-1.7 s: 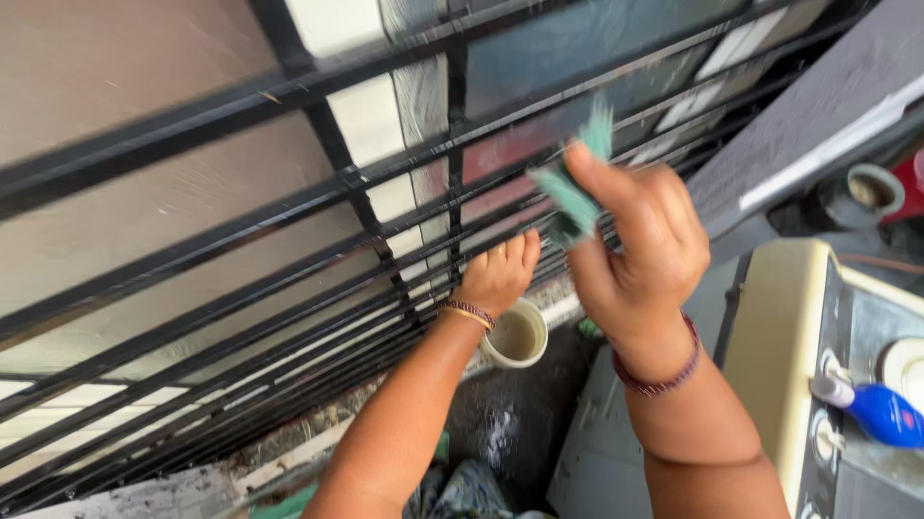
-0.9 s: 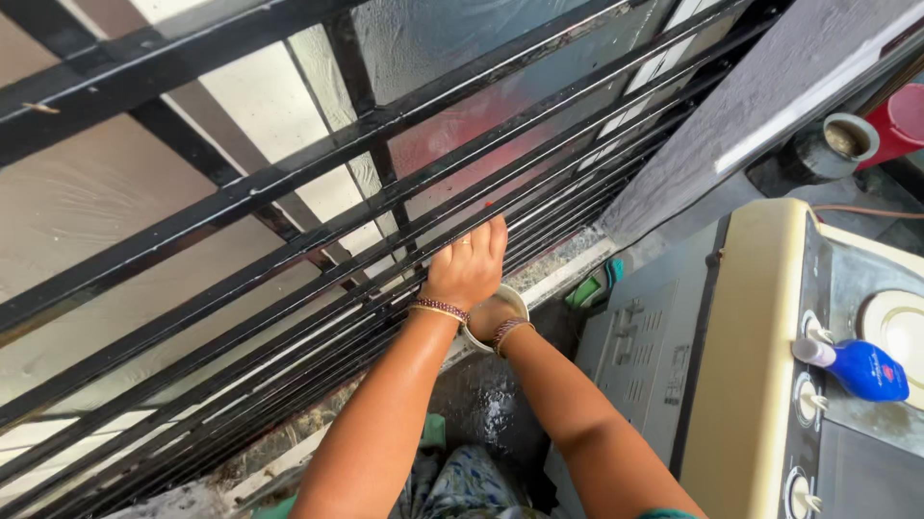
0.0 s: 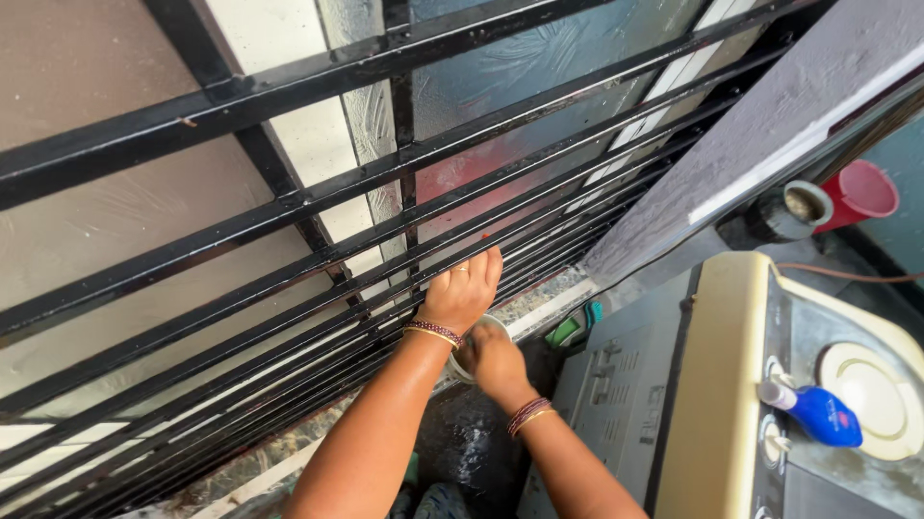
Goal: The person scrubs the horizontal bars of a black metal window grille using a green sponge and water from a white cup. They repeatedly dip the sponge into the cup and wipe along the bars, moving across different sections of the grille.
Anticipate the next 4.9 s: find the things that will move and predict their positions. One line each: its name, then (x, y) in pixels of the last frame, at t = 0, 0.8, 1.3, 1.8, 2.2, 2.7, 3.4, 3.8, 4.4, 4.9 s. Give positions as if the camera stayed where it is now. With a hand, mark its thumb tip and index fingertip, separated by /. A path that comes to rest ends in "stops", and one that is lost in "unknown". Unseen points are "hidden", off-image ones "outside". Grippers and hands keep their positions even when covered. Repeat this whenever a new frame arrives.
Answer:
green sponge: hidden (453, 355) (580, 260) (569, 229) (692, 149) (516, 228) (465, 263) (446, 283) (490, 255) (514, 249)
left hand: (487, 260)/(486, 234) (489, 261)/(489, 235) (485, 259)/(487, 233) (485, 258)/(484, 232) (481, 258)/(482, 232) (484, 259)/(482, 232) (462, 342)/(474, 307) (469, 339)/(472, 301) (437, 313)/(456, 290) (439, 303)/(463, 284)
right hand: (463, 347)/(472, 337) (455, 342)/(468, 355) (606, 256)/(587, 256) (574, 235)/(575, 208) (698, 164)/(700, 153) (530, 262)/(527, 219) (462, 294)/(459, 253) (432, 315)/(443, 277) (503, 272)/(497, 243) (508, 271)/(507, 246)

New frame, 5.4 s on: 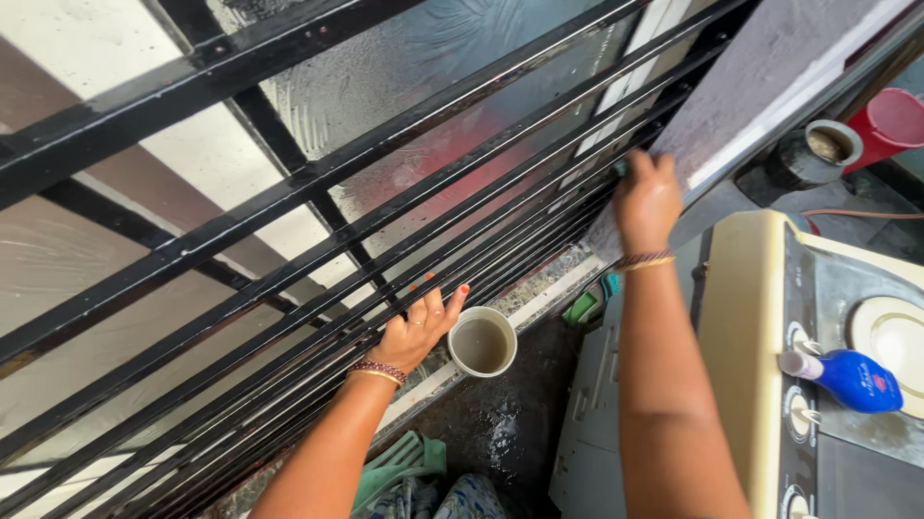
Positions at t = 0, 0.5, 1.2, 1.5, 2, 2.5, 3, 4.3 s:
green sponge: (625, 166) (572, 223) (620, 173) (619, 171) (605, 192) (608, 214) hidden (453, 271)
left hand: (429, 302)/(460, 286) (431, 308)/(457, 288) (428, 303)/(458, 283) (430, 301)/(460, 281) (430, 306)/(456, 285) (433, 307)/(460, 284) (436, 305)/(460, 284) (401, 344)/(409, 320)
right hand: (632, 171)/(628, 155) (578, 228)/(590, 222) (630, 174)/(632, 169) (614, 174)/(619, 174) (599, 193)/(605, 194) (609, 212)/(613, 211) (490, 278)/(495, 270) (482, 290)/(460, 279)

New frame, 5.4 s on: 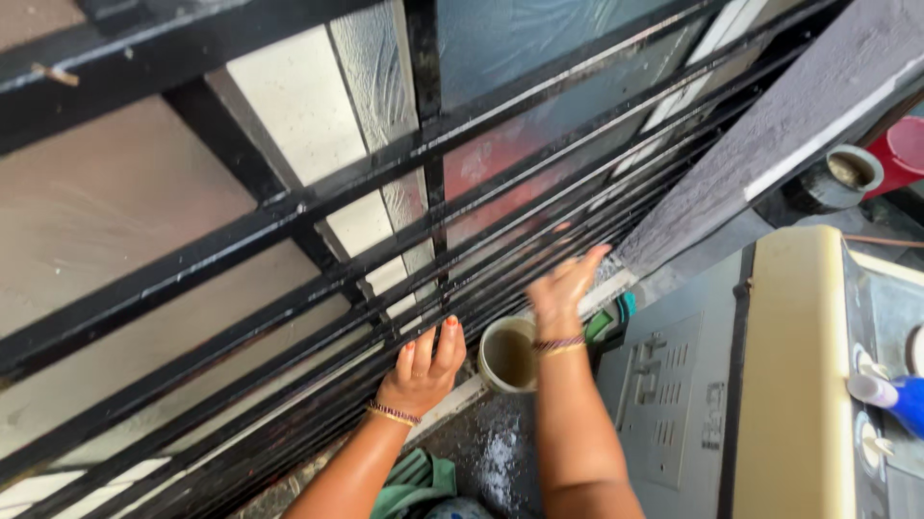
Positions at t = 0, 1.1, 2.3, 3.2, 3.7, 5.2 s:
left hand: (453, 336)/(453, 319) (465, 340)/(461, 318) (464, 342)/(464, 333) (426, 352)/(425, 340) stops
right hand: (613, 245)/(567, 219) (601, 264)/(548, 238) (552, 262)/(503, 244) (496, 255)/(465, 260) (500, 253)/(469, 254) (484, 298)/(479, 287)

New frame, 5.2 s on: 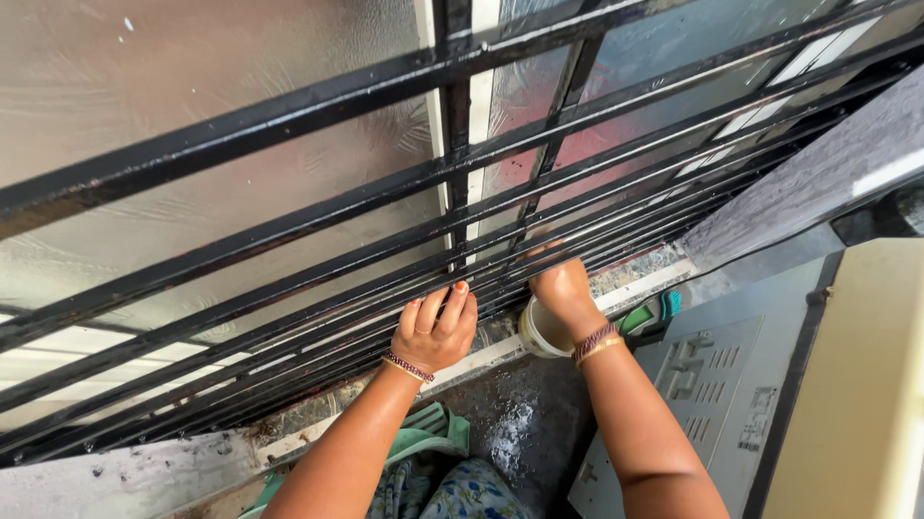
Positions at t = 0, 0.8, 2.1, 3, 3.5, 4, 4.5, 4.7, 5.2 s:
white cup: (544, 329) (544, 329) (541, 335) (535, 344) (538, 341) (536, 340) stops
left hand: (470, 305)/(469, 296) (465, 304)/(466, 291) (522, 372)/(516, 357) (518, 383)/(516, 359) (521, 380)/(520, 358) (518, 378)/(520, 355) (519, 378)/(523, 354) (520, 380)/(523, 356) (514, 383)/(516, 358)
right hand: (529, 265)/(525, 254) (504, 284)/(479, 268) (653, 266)/(659, 245) (566, 276)/(565, 249) (657, 190)/(659, 189) (673, 172)/(661, 162) (669, 184)/(666, 181) (631, 228)/(619, 211) (601, 234)/(596, 217)

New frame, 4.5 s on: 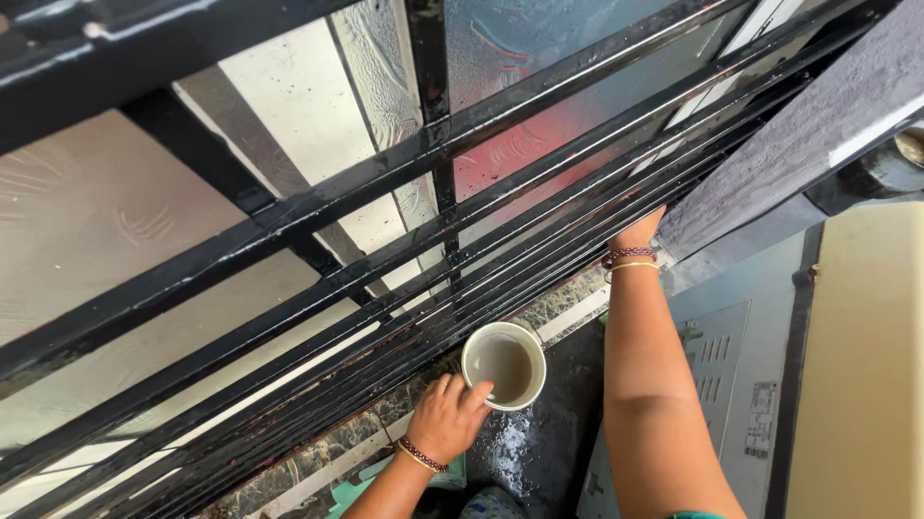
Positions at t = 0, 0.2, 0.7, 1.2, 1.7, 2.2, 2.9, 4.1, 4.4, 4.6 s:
green sponge: hidden hidden hidden hidden hidden (530, 370) (335, 481) outside (284, 493) outside
white cup: (504, 366) (503, 366) (498, 369) (494, 373) (483, 387) (492, 387) (338, 489) outside stops
left hand: (488, 407)/(490, 381) (489, 408)/(489, 383) (482, 412)/(483, 385) (480, 412)/(470, 395) (469, 430)/(459, 413) (481, 422)/(470, 410) outside/(328, 511) outside outside outside
right hand: (633, 185)/(631, 182) (598, 233)/(584, 215) (566, 243)/(560, 226) (485, 302)/(462, 286) (534, 269)/(530, 257) (528, 389)/(527, 377) (349, 492)/(340, 472) (244, 517)/(283, 495) (271, 507)/(285, 481) outside

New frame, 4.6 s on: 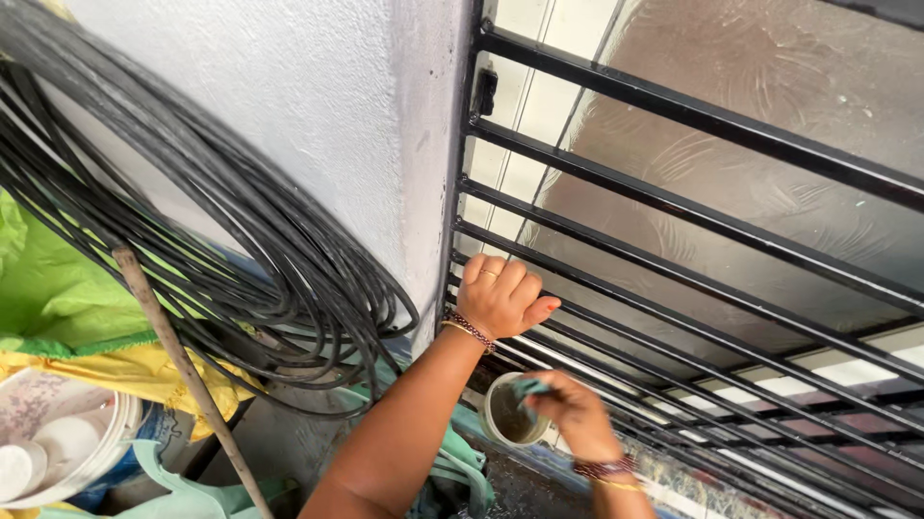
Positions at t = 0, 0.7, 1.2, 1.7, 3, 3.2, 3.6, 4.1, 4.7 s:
green sponge: (528, 389) (473, 203) (816, 348) (502, 226) (527, 179) (532, 170) (899, 347) outside hidden
left hand: (558, 297)/(528, 285) (528, 285)/(526, 260) (542, 308)/(521, 284) (534, 300)/(518, 278) (542, 292)/(526, 266) (544, 305)/(531, 274) (548, 309)/(529, 282) stops
right hand: (527, 395)/(519, 375) (480, 218)/(492, 183) (823, 357)/(823, 321) (507, 234)/(520, 202) (464, 159)/(483, 125) (552, 191)/(561, 146) (899, 344)/outside outside (503, 92)/(548, 33)

